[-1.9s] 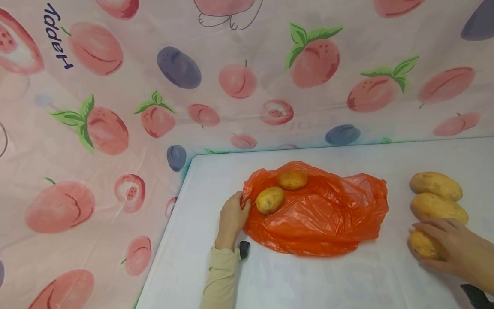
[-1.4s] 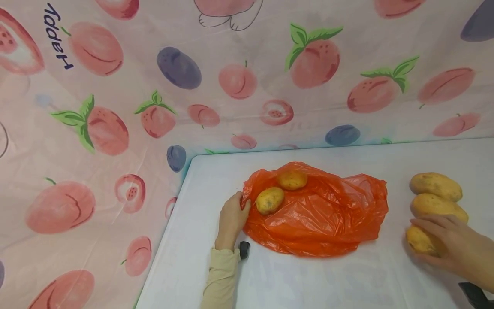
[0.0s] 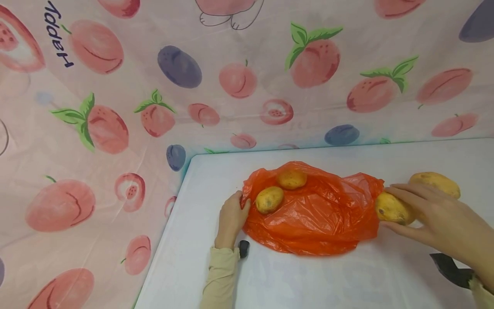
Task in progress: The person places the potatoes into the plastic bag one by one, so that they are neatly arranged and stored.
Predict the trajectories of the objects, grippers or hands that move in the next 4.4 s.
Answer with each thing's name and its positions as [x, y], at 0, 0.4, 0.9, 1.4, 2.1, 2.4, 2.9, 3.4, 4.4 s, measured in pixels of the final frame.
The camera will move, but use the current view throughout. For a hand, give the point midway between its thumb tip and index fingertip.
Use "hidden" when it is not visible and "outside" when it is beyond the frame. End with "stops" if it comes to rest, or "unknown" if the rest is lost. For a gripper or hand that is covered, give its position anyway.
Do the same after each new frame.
yellow potato: [397, 209] [383, 204] [356, 201] [339, 198] [325, 196] [321, 194] [318, 192] [315, 192] [310, 193]
right hand: [384, 213] [370, 207] [344, 201] [328, 198] [316, 196] [314, 194] [311, 192] [309, 193] [305, 193]

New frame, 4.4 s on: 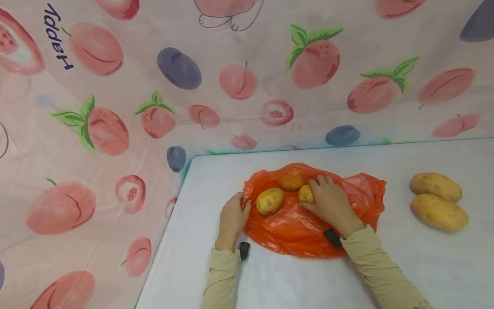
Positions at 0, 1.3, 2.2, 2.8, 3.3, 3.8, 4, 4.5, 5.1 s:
right hand: [306, 194] [329, 191] [365, 193] [386, 197] [407, 198] [420, 208] [423, 209] [422, 207] [418, 204]

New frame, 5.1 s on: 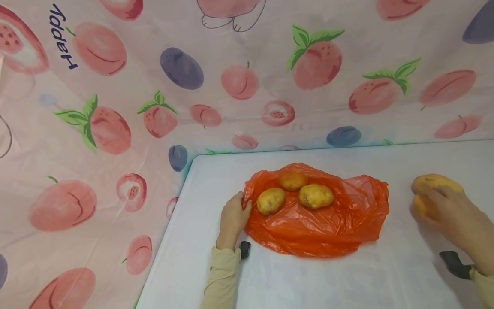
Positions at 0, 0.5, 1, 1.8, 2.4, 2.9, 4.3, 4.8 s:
yellow potato: [431, 208] [426, 194] [418, 182] [379, 178] [341, 189] [316, 199] [294, 217] [291, 216]
right hand: [418, 206] [415, 196] [407, 185] [370, 181] [333, 191] [311, 200] [286, 218] [284, 214]

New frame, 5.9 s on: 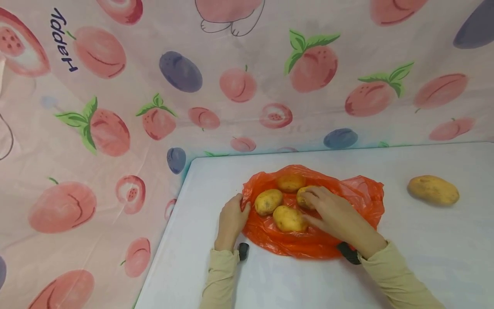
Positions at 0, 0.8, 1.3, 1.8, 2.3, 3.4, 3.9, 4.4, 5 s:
yellow potato: [433, 190] [433, 190] [433, 190] [433, 190] [433, 190] [433, 190] [426, 189] [428, 187] [414, 182]
right hand: [302, 209] [333, 198] [345, 195] [363, 192] [378, 188] [410, 187] [421, 190] [424, 188] [409, 182]

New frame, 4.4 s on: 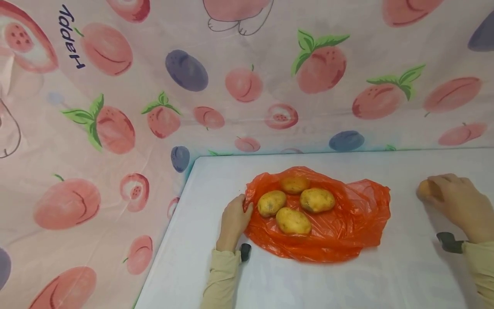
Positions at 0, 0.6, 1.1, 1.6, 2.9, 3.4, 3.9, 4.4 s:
yellow potato: [436, 191] [423, 186] [407, 179] [394, 174] [352, 200] [339, 213] [333, 219] [333, 219]
right hand: [430, 191] [415, 185] [402, 178] [389, 173] [344, 200] [333, 211] [327, 219] [324, 219]

